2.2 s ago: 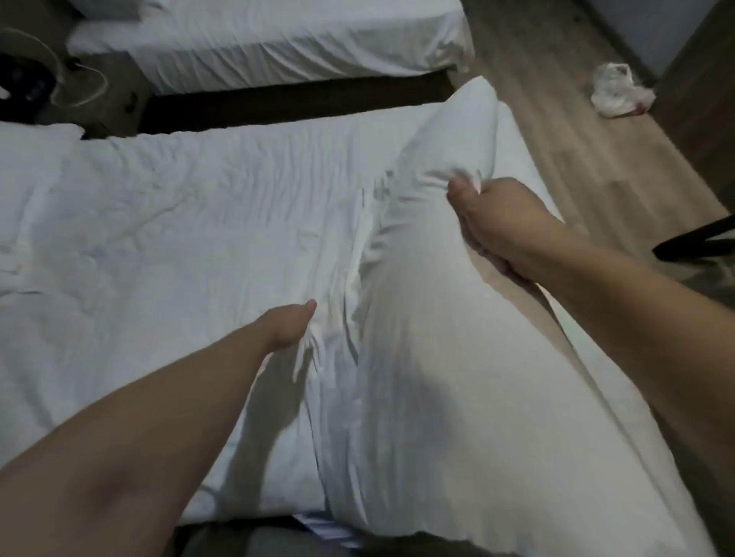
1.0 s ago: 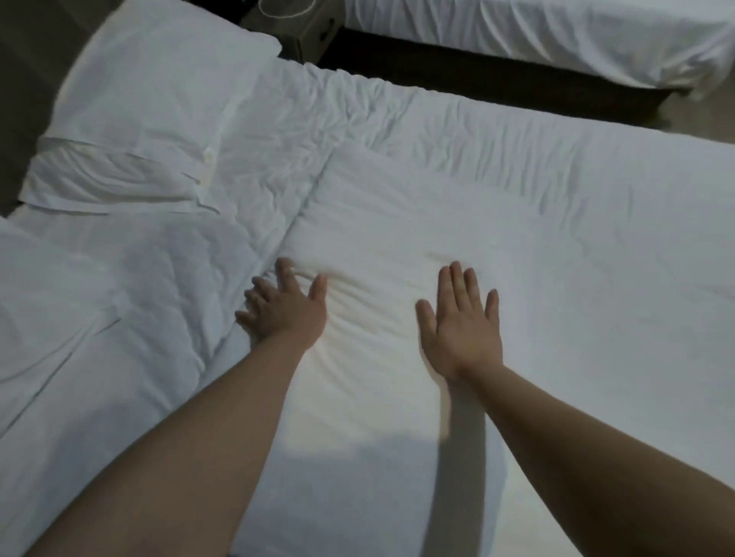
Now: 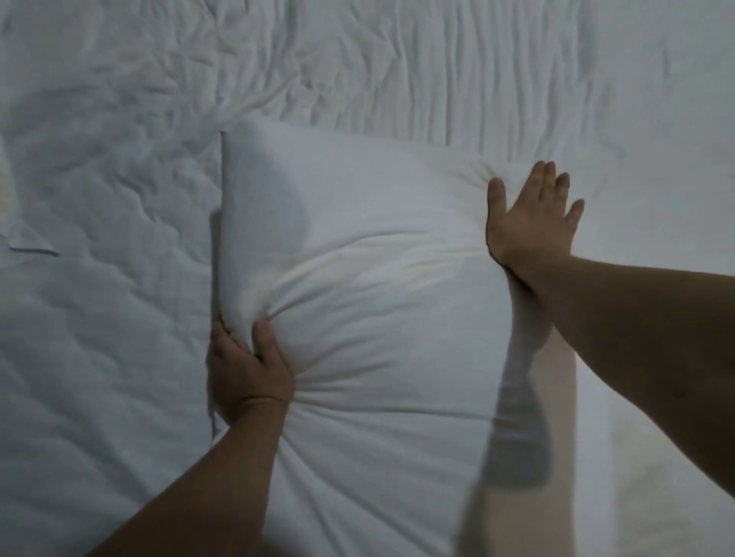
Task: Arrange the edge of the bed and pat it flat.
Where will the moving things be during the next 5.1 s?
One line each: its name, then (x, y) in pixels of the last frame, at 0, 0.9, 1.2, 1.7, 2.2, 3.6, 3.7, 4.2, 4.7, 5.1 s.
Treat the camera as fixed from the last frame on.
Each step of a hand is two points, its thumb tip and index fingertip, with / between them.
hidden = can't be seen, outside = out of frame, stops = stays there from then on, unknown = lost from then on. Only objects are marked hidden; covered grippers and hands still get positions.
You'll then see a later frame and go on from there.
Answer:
folded white duvet: (390, 362) (424, 528) (424, 528) (424, 528) (424, 528) (424, 528) (424, 528) (424, 528) (444, 470) (434, 456)
left hand: (256, 317)/(218, 317) (371, 423)/(297, 386) outside/(510, 541) outside/(492, 538) outside outside/(248, 552) outside/(271, 555) outside/(545, 527) (268, 417)/(173, 415) (243, 421)/(244, 403)
right hand: (502, 184)/(548, 170) (447, 387)/(427, 299) (509, 516)/(452, 453) (486, 302)/(462, 249) (356, 552)/(292, 512) (434, 529)/(383, 463) (468, 507)/(420, 446) (526, 280)/(512, 228) (590, 412)/(630, 363) (621, 392)/(596, 384)

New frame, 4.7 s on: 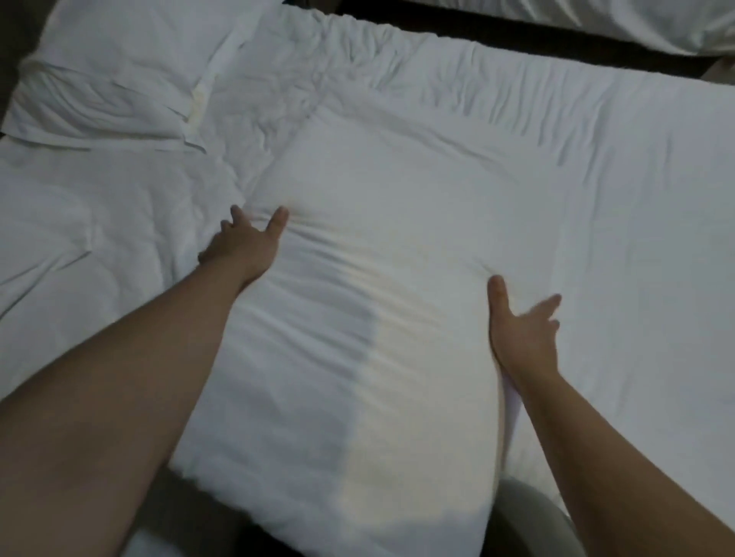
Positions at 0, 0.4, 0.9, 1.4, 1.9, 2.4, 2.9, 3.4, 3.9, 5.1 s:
folded white duvet: (379, 304) (375, 307) (247, 201) (211, 174) (230, 153) (233, 163) stops
left hand: (285, 208)/(232, 212) (271, 204)/(271, 235) outside/(105, 45) (178, 111)/(159, 103) (178, 157)/(141, 147) (186, 164)/(144, 149) (191, 169)/(151, 159) (189, 172)/(160, 170) (179, 157)/(151, 151) outside
right hand: (492, 279)/(552, 295) (514, 262)/(529, 324) (408, 137)/(425, 213) (223, 96)/(262, 76) (267, 141)/(304, 119) (277, 161)/(308, 138) (280, 169)/(311, 142) (268, 160)/(301, 133) (254, 140)/(294, 123) outside

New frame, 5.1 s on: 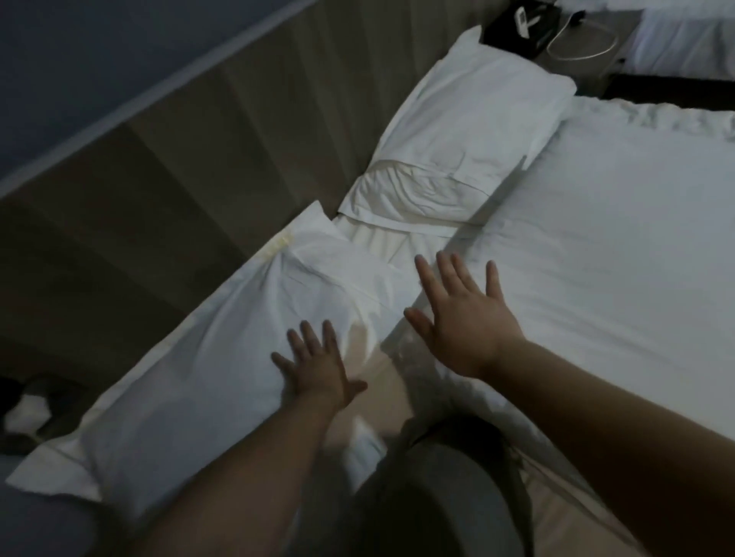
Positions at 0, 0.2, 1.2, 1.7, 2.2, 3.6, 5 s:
white pillow with flanged edge: (235, 368) (227, 374) (327, 105) (716, 180) outside hidden outside
white pillow with flanged edge: (465, 132) (465, 132) (465, 132) (465, 132) (465, 132) (465, 132) (527, 175)
left hand: (368, 376)/(320, 320) (353, 373)/(307, 320) outside unknown
right hand: (407, 303)/(421, 251) (397, 286)/(413, 231) (479, 109)/(489, 137) unknown

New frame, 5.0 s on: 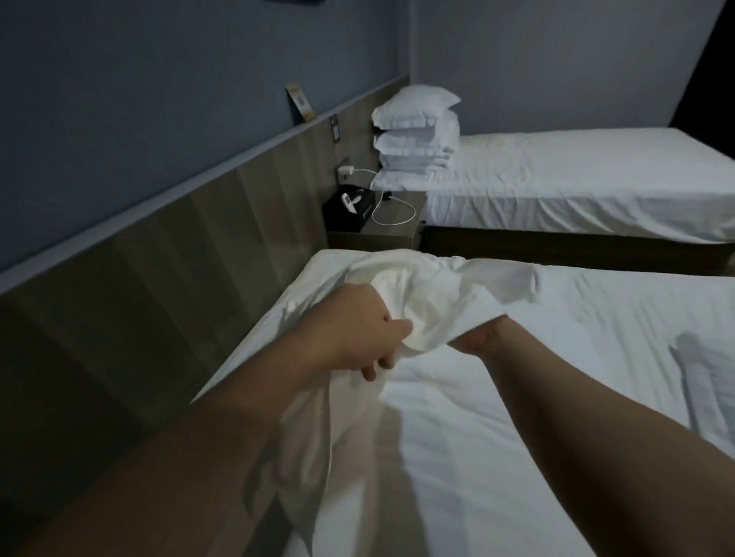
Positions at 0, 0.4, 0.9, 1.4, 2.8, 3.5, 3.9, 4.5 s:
folded white duvet: (459, 425) (459, 425) (459, 425) (459, 425) (459, 425) (468, 447) (469, 438) (448, 426)
white pillow with flanged edge: (367, 356) (292, 427) (258, 416) (281, 333) outside outside stops
left hand: (408, 322)/(381, 360) (384, 288)/(333, 271) (218, 369)/(217, 363) (267, 145)/(244, 149) (652, 432)/(607, 393) (377, 383)/(347, 401) (387, 394)/(351, 419) (366, 342)/(343, 372)
right hand: (439, 284)/(427, 281) (299, 419)/(297, 424) (302, 427)/(310, 433) (410, 295)/(412, 315) outside (573, 413)/(630, 450) (574, 418)/(634, 474) (549, 379)/(573, 415)

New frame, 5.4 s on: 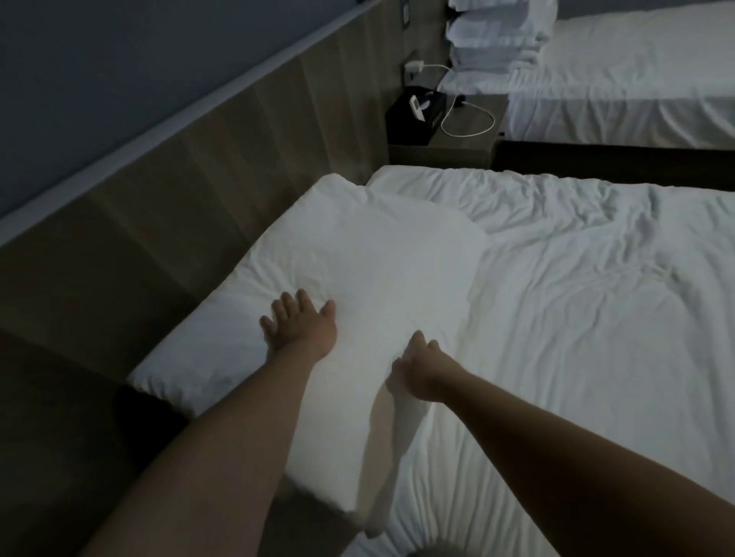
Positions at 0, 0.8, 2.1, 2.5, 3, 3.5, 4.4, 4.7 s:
folded white duvet: (339, 322) (422, 274) stops
white pillow with flanged edge: outside outside outside outside (431, 310) (288, 333) hidden hidden
left hand: (327, 302)/(297, 292) outside/(701, 359) outside outside (358, 179)/(349, 166) (308, 282)/(275, 266) outside outside
right hand: (410, 353)/(424, 342) outside outside outside (537, 229)/(540, 212) (417, 354)/(419, 312) outside outside

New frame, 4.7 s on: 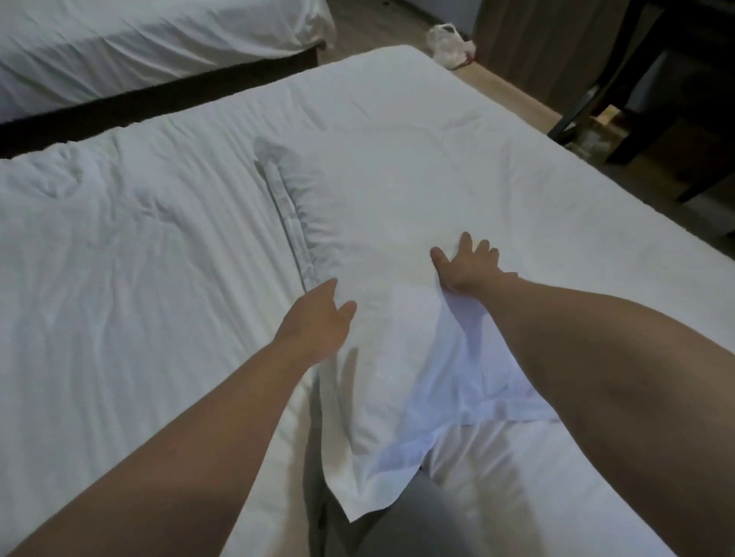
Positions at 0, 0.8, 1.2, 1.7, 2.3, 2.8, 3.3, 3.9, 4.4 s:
white pillow with flanged edge: (402, 293) (401, 265) (322, 270) (29, 429) hidden hidden hidden hidden hidden
left hand: (351, 297)/(331, 275) (384, 271)/(323, 244) (234, 234)/(237, 196) outside unknown
right hand: (433, 247)/(467, 236) (426, 238)/(466, 221) (374, 185)/(382, 184) (47, 274)/(74, 264) unknown

